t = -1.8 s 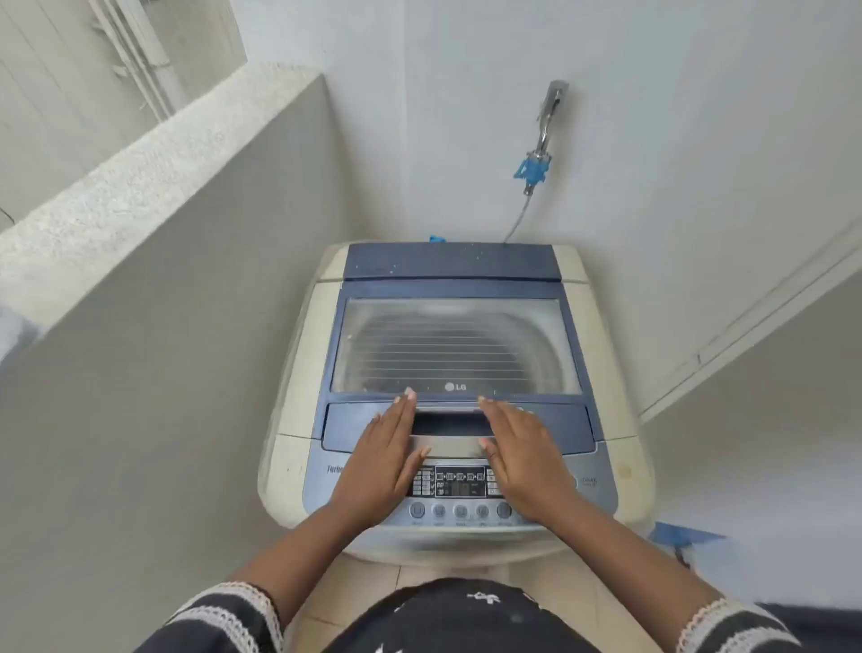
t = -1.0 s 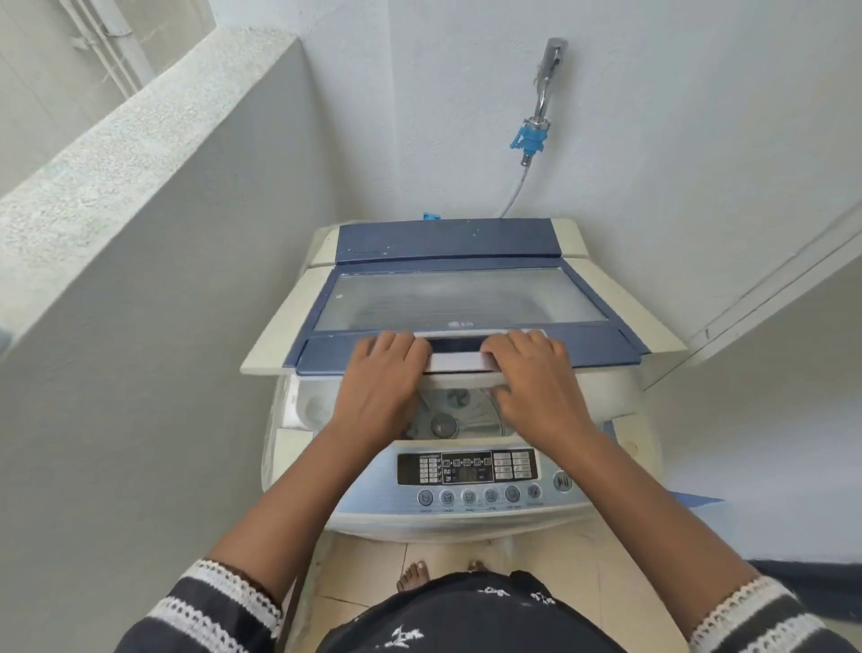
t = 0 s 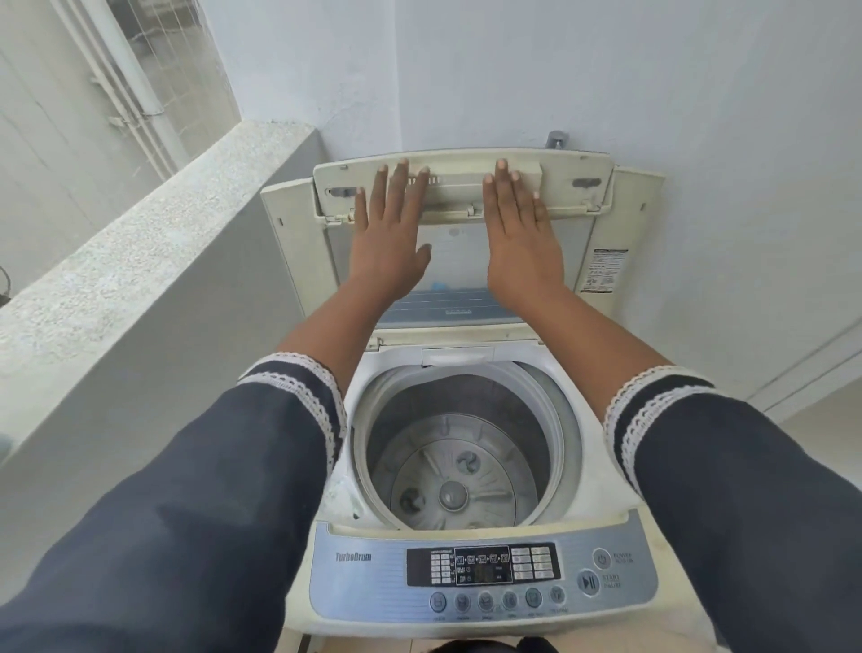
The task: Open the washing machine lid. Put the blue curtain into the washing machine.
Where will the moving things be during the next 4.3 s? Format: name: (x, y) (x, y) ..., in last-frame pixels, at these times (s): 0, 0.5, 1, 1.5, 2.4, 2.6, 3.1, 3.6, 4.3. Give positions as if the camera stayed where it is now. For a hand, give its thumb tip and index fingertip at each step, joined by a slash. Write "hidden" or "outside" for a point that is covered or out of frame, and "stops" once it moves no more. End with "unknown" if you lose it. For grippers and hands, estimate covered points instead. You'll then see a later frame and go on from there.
left hand: (425, 241)/(418, 168) (423, 363)/(415, 304) (500, 491)/(494, 431) outside outside outside outside outside outside
right hand: (507, 253)/(499, 176) (513, 340)/(514, 270) (574, 504)/(592, 437) outside unknown

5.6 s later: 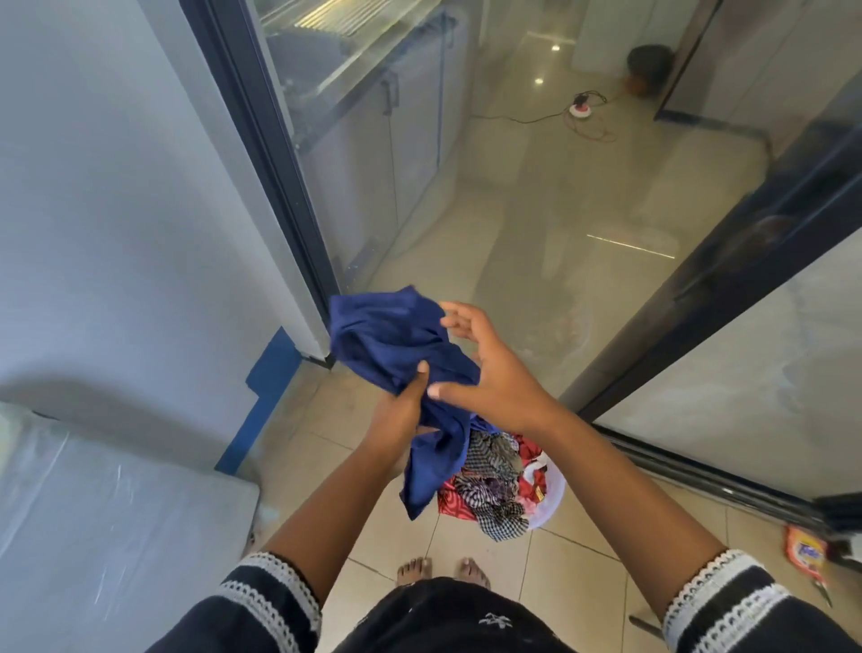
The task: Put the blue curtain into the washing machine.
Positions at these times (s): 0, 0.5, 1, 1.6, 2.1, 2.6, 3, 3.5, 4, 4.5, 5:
blue curtain with metal eyelets: (411, 377) (453, 450) (459, 455) (459, 401) (500, 432) (472, 405) (522, 443) (462, 364) (450, 363) (527, 390) (466, 352)
left hand: (430, 364)/(439, 369) (438, 395)/(368, 371) (450, 393)/(457, 375) (435, 338)/(446, 338) (464, 394)/(466, 373) (448, 357)/(472, 359) (472, 459)/(461, 350) (406, 361)/(425, 361) (418, 357)/(438, 351) (487, 442)/(459, 353) (441, 355)/(405, 322)
right hand: (428, 393)/(441, 312) (507, 429)/(481, 384) (449, 403)/(456, 340) (514, 411)/(505, 408) (445, 382)/(423, 325) (474, 447)/(483, 456) (526, 396)/(510, 360) (470, 433)/(494, 309) (466, 411)/(507, 360) (468, 422)/(450, 359) (547, 360)/(557, 359)

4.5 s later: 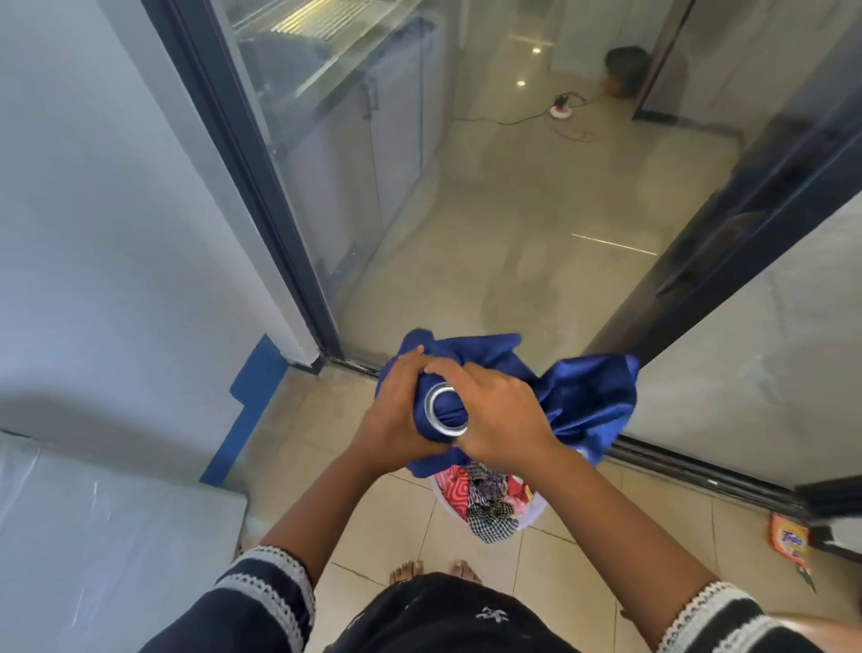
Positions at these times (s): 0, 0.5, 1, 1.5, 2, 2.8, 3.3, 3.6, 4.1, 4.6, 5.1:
blue curtain with metal eyelets: (505, 390) (445, 355) (496, 398) (442, 428) (471, 382) (450, 335) (464, 325) (458, 344) (494, 346) (496, 354) (347, 406)
left hand: (466, 444)/(438, 356) (418, 359)/(383, 327) (472, 405)/(460, 381) (454, 409)/(442, 373) (444, 391)/(428, 358) (409, 315)/(342, 323) (399, 340)/(373, 324) (392, 352)/(417, 338) (436, 352)/(444, 336) (453, 365)/(458, 349) (261, 439)/(281, 423)
right hand: (447, 425)/(426, 363) (523, 361)/(535, 358) (547, 385)/(519, 386) (545, 395)/(554, 353) (515, 416)/(504, 322) (496, 371)/(476, 343) (509, 347)/(510, 351) (506, 372)/(493, 354) (535, 374)/(535, 380) (543, 398)/(510, 388) (404, 410)/(391, 411)

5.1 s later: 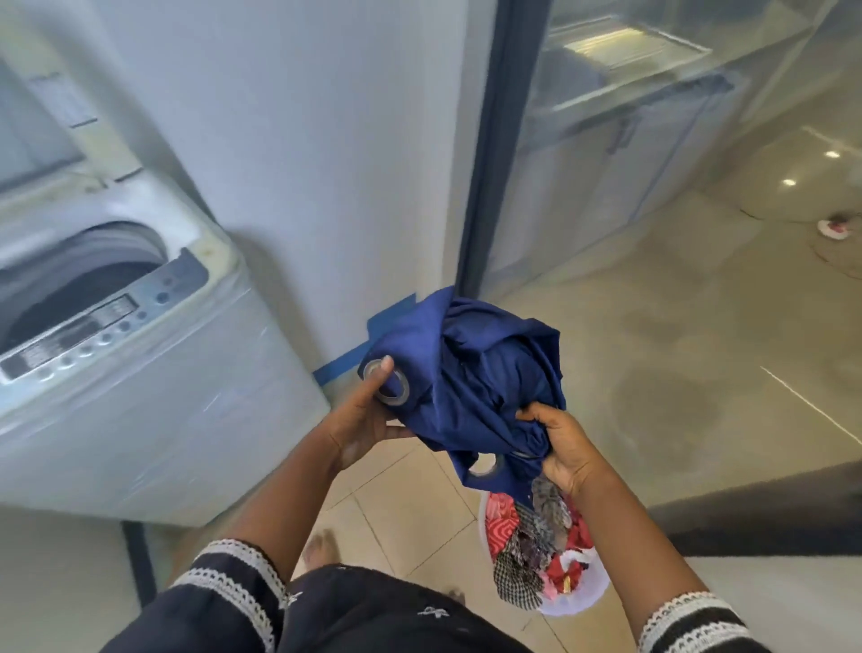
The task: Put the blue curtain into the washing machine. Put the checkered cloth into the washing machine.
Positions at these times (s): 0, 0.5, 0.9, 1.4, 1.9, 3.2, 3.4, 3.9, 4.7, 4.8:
blue curtain with metal eyelets: (471, 380) (205, 314) outside outside (78, 321) hidden hidden hidden hidden hidden
left hand: (403, 361)/(412, 362) (111, 313)/(123, 302) outside outside (30, 335)/(45, 342) (142, 361)/(151, 348) (236, 396)/(246, 383) (470, 489)/(475, 481) (549, 566)/(545, 553) (547, 560)/(545, 545)
right hand: (515, 415)/(503, 408) (258, 333)/(253, 321) (55, 256)/(61, 241) (34, 245)/(19, 220) (117, 308)/(115, 293) (195, 363)/(177, 350) (283, 404)/(268, 388) (516, 537)/(506, 514) (586, 588)/(582, 569) (576, 572)/(567, 557)

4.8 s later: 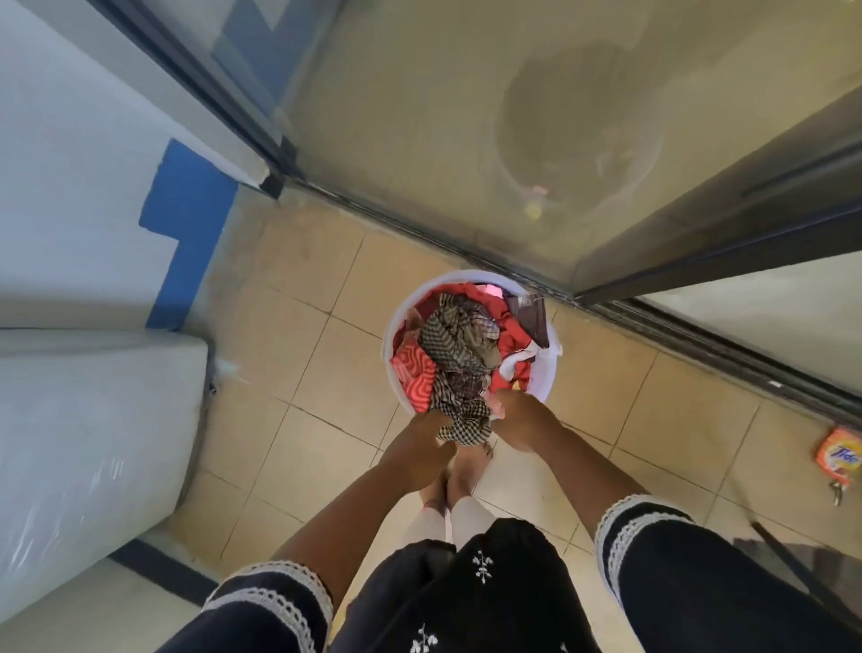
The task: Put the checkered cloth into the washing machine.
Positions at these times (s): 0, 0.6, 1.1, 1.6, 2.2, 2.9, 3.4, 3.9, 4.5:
brown checkered cloth: (455, 337) (456, 335) (444, 442) (370, 613) (439, 460) (374, 479) (400, 502) (305, 439) outside
left hand: (451, 441)/(450, 416) (411, 407)/(418, 393) (436, 465)/(421, 389) (390, 550)/(351, 436) (342, 493)/(342, 500) (126, 615)/(153, 595) (380, 589)/(310, 456) (211, 504)/(199, 465) outside
right hand: (498, 422)/(489, 403) (465, 377)/(457, 369) (446, 436)/(436, 433) (396, 642)/outside (639, 503)/(624, 502) (428, 529)/(409, 435) (390, 518)/(348, 507) (478, 471)/(475, 385) outside

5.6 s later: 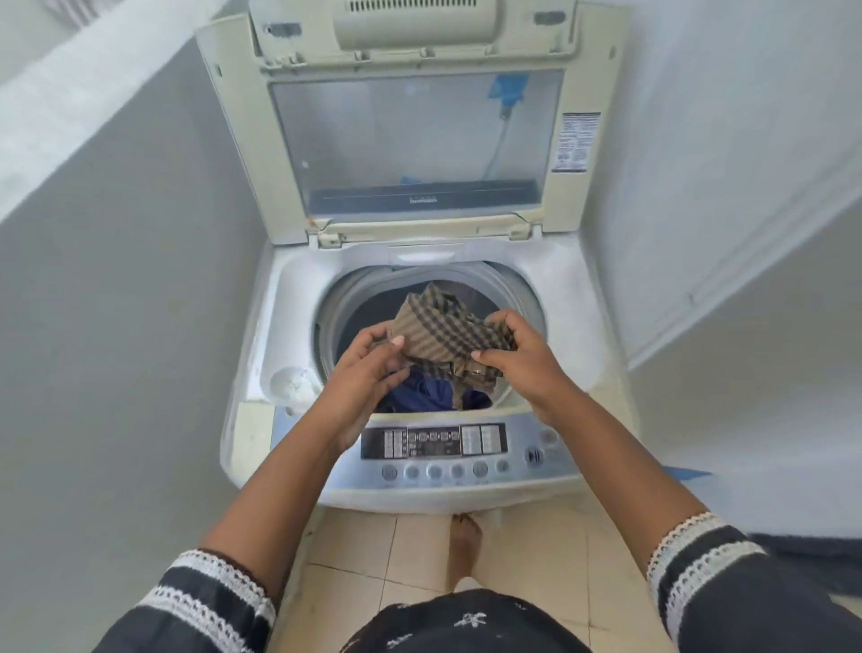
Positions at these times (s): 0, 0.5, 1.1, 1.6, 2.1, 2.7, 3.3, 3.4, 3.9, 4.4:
brown checkered cloth: (447, 337) (448, 384) hidden hidden hidden hidden hidden hidden hidden hidden
left hand: (402, 343)/(407, 331) (424, 351)/(422, 357) (452, 397)/(446, 360) outside outside outside outside outside outside outside
right hand: (476, 356)/(481, 336) (476, 377)/(466, 366) (544, 388)/(513, 375) outside outside outside outside outside outside outside

